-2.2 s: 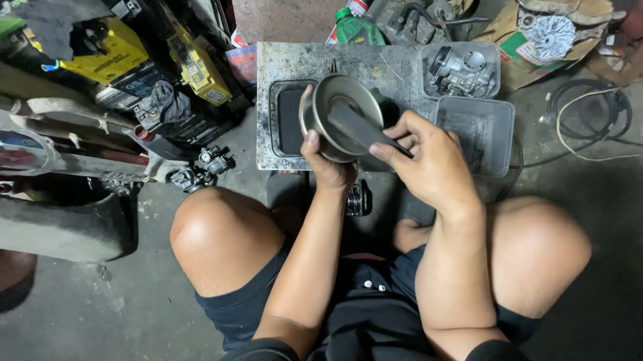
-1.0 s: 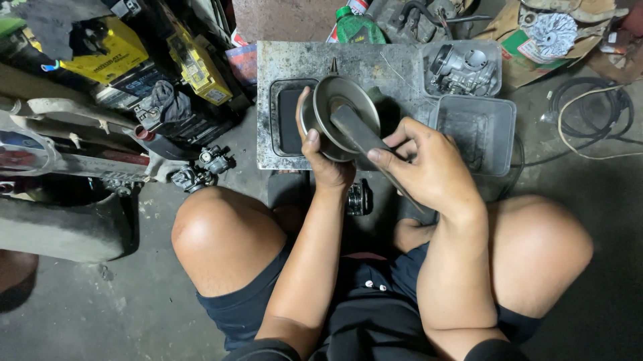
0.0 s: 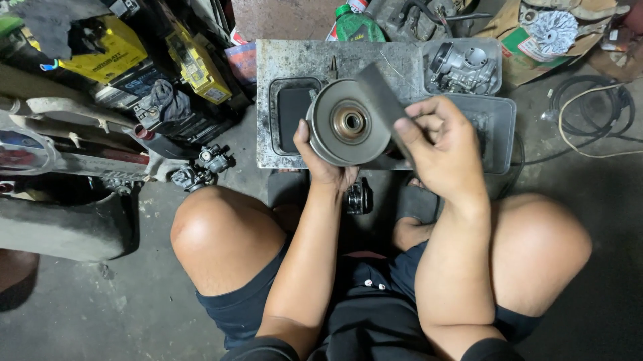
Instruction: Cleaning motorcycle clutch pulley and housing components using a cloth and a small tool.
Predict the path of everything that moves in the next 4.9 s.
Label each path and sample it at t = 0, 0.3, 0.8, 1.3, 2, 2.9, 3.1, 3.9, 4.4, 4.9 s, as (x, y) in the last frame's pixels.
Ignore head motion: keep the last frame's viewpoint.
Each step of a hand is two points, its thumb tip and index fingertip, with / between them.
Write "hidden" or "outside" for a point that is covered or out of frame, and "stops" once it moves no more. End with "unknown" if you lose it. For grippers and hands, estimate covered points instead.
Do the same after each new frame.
round metal clutch pulley: (349, 122) (362, 138) (371, 135) (358, 120) (363, 130) (367, 141) (365, 141) (359, 124) (352, 124) (357, 129)
flat dark metal file: (387, 108) (428, 100) (438, 96) (423, 100) (390, 141) (404, 153) (407, 152) (387, 146) (374, 146) (381, 158)
left hand: (299, 121)/(327, 105) (301, 119)/(352, 109) (309, 105)/(371, 93) (301, 126)/(323, 90) (320, 105)/(353, 102) (331, 108)/(363, 111) (327, 111)/(356, 110) (313, 126)/(329, 84) (325, 142)/(316, 95) (342, 151)/(325, 104)
right hand: (402, 121)/(410, 114) (405, 122)/(416, 109) (414, 120)/(416, 108) (401, 119)/(403, 103) (392, 152)/(402, 137) (408, 162)/(416, 145) (408, 163)/(417, 147) (392, 155)/(402, 147) (378, 152)/(388, 148) (378, 143)/(386, 147)

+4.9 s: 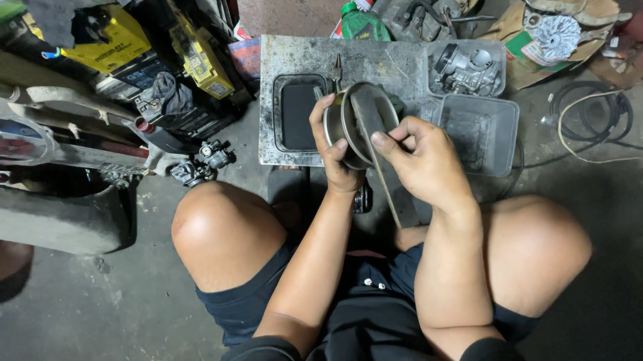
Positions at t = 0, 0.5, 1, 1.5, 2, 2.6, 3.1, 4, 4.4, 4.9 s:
round metal clutch pulley: (362, 125) (363, 125) (358, 136) (355, 137) (362, 138) (365, 162) (355, 161) (342, 120) (332, 118) (357, 124)
flat dark metal file: (384, 155) (382, 169) (441, 115) (431, 101) (409, 111) (447, 75) (405, 96) (408, 94) stops
left hand: (346, 147)/(330, 100) (349, 147)/(336, 99) (314, 136)/(336, 92) (306, 123)/(330, 113) (318, 135)/(344, 94) (317, 141)/(373, 103) (306, 143)/(361, 102) (297, 110)/(316, 88) (323, 122)/(295, 87) (347, 125)/(340, 85)
right hand: (381, 140)/(390, 144) (374, 150)/(388, 153) (449, 106)/(452, 106) (417, 111)/(445, 93) (375, 159)/(419, 105) (438, 95)/(463, 69) (400, 115)/(416, 99) (379, 110)/(374, 83) (372, 136)/(366, 119) (374, 137)/(389, 81)

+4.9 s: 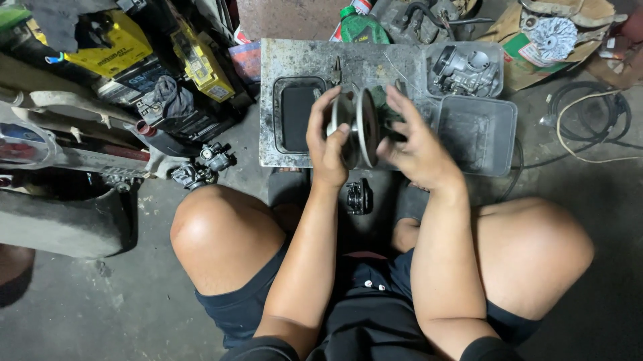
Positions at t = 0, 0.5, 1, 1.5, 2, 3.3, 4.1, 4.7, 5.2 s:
round metal clutch pulley: (357, 127) (388, 132) (404, 134) (409, 140) (407, 146) (358, 190) (341, 211) (321, 192) (322, 193)
left hand: (347, 129)/(339, 90) (374, 121)/(380, 92) (403, 142)/(402, 92) (407, 192)/(404, 98) (410, 192)/(410, 107) (365, 204)/(369, 156) (358, 223)/(352, 197) (346, 207)/(325, 178) (341, 209)/(330, 182)
right hand: (373, 140)/(388, 85) (379, 187)/(395, 90) (385, 192)/(410, 90) (404, 179)/(422, 100) (396, 192)/(414, 104) (377, 171)/(374, 178) (363, 198)/(367, 193) (357, 191)/(368, 190) (359, 193)/(363, 190)

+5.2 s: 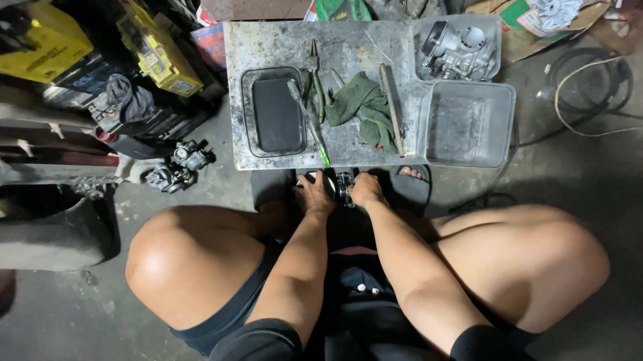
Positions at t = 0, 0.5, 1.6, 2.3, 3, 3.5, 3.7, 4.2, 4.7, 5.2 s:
round metal clutch pulley: (313, 186) (321, 184) (332, 213) stops
black brake caliper with bracket: (346, 188) (358, 188) (401, 148) (305, 112) (303, 98) (325, 119) (331, 123) (335, 124) (342, 123) (346, 119)
small metal bolt: hidden hidden hidden hidden hidden (378, 120) (388, 126) (390, 130) (396, 129) (404, 127)
left hand: (334, 202)/(321, 175) (332, 195)/(328, 172) (349, 127)/(374, 141) (206, 87)/(314, 38) (234, 65)/(329, 31) (255, 79)/(358, 70) (264, 80)/(364, 80) (271, 80)/(365, 84) (281, 79)/(368, 85) (288, 77)/(376, 81)
right hand: (352, 184)/(357, 181) (360, 188)/(371, 181) (438, 153)/(452, 137) (430, 99)/(433, 77) (379, 101)/(377, 78) (381, 116)/(383, 109) (399, 123)/(398, 119) (398, 124)/(399, 121) (405, 123)/(407, 122) (410, 127)/(413, 122)

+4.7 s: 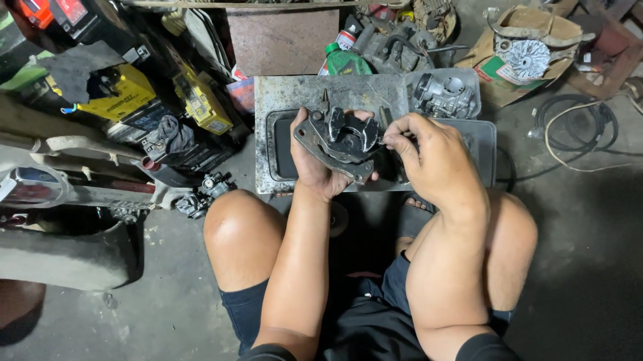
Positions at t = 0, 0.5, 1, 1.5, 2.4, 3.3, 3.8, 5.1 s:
black brake caliper with bracket: (342, 141) (345, 140) (343, 139) (340, 139) (339, 145) (316, 130) (314, 128) (318, 137)
small metal bolt: (382, 142) (387, 139) (385, 137) (382, 138) (384, 143) (458, 122) (453, 137) hidden
left hand: (297, 111)/(360, 115) (301, 110)/(367, 113) (298, 109)/(364, 108) (295, 111)/(362, 110) (295, 118)/(361, 114) (268, 118)/(326, 94) (265, 120)/(319, 92) (271, 123)/(329, 102)
right hand: (388, 137)/(390, 137) (391, 139)/(393, 137) (390, 140)/(395, 132) (387, 141)/(384, 127) (391, 141)/(390, 130) (463, 127)/(459, 119) (462, 141)/(454, 136) (362, 138)/(361, 131)

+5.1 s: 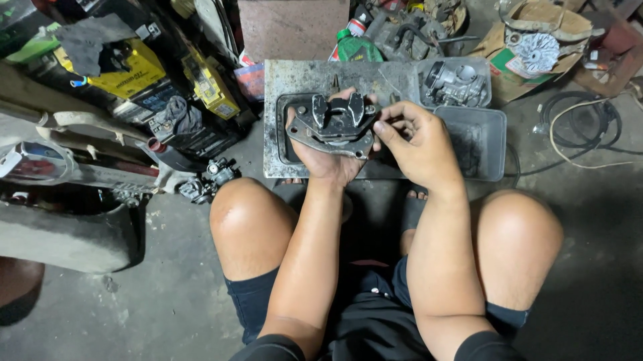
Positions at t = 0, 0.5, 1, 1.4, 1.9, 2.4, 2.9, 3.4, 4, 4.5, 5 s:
black brake caliper with bracket: (334, 123) (333, 127) (343, 126) (332, 132) (328, 130) (332, 129) (308, 123) (284, 126) (297, 128) (289, 129) (280, 133)
left hand: (286, 107)/(347, 88) (293, 105)/(349, 91) (296, 99)/(343, 101) (287, 99)/(329, 107) (289, 101)/(330, 108) (293, 104)/(332, 112) (274, 112)/(296, 101) (249, 110)/(278, 98) (243, 123)/(296, 99) (234, 126)/(290, 99) (228, 129)/(280, 101)
right hand: (378, 127)/(377, 119) (373, 136)/(369, 137) (380, 134)/(376, 130) (371, 141)/(371, 140) (375, 147)/(373, 140) (376, 145)/(375, 141) (379, 129)/(383, 127) (345, 141)/(340, 133) (322, 139)/(330, 140) (324, 133)/(326, 125) (341, 106)/(332, 102)

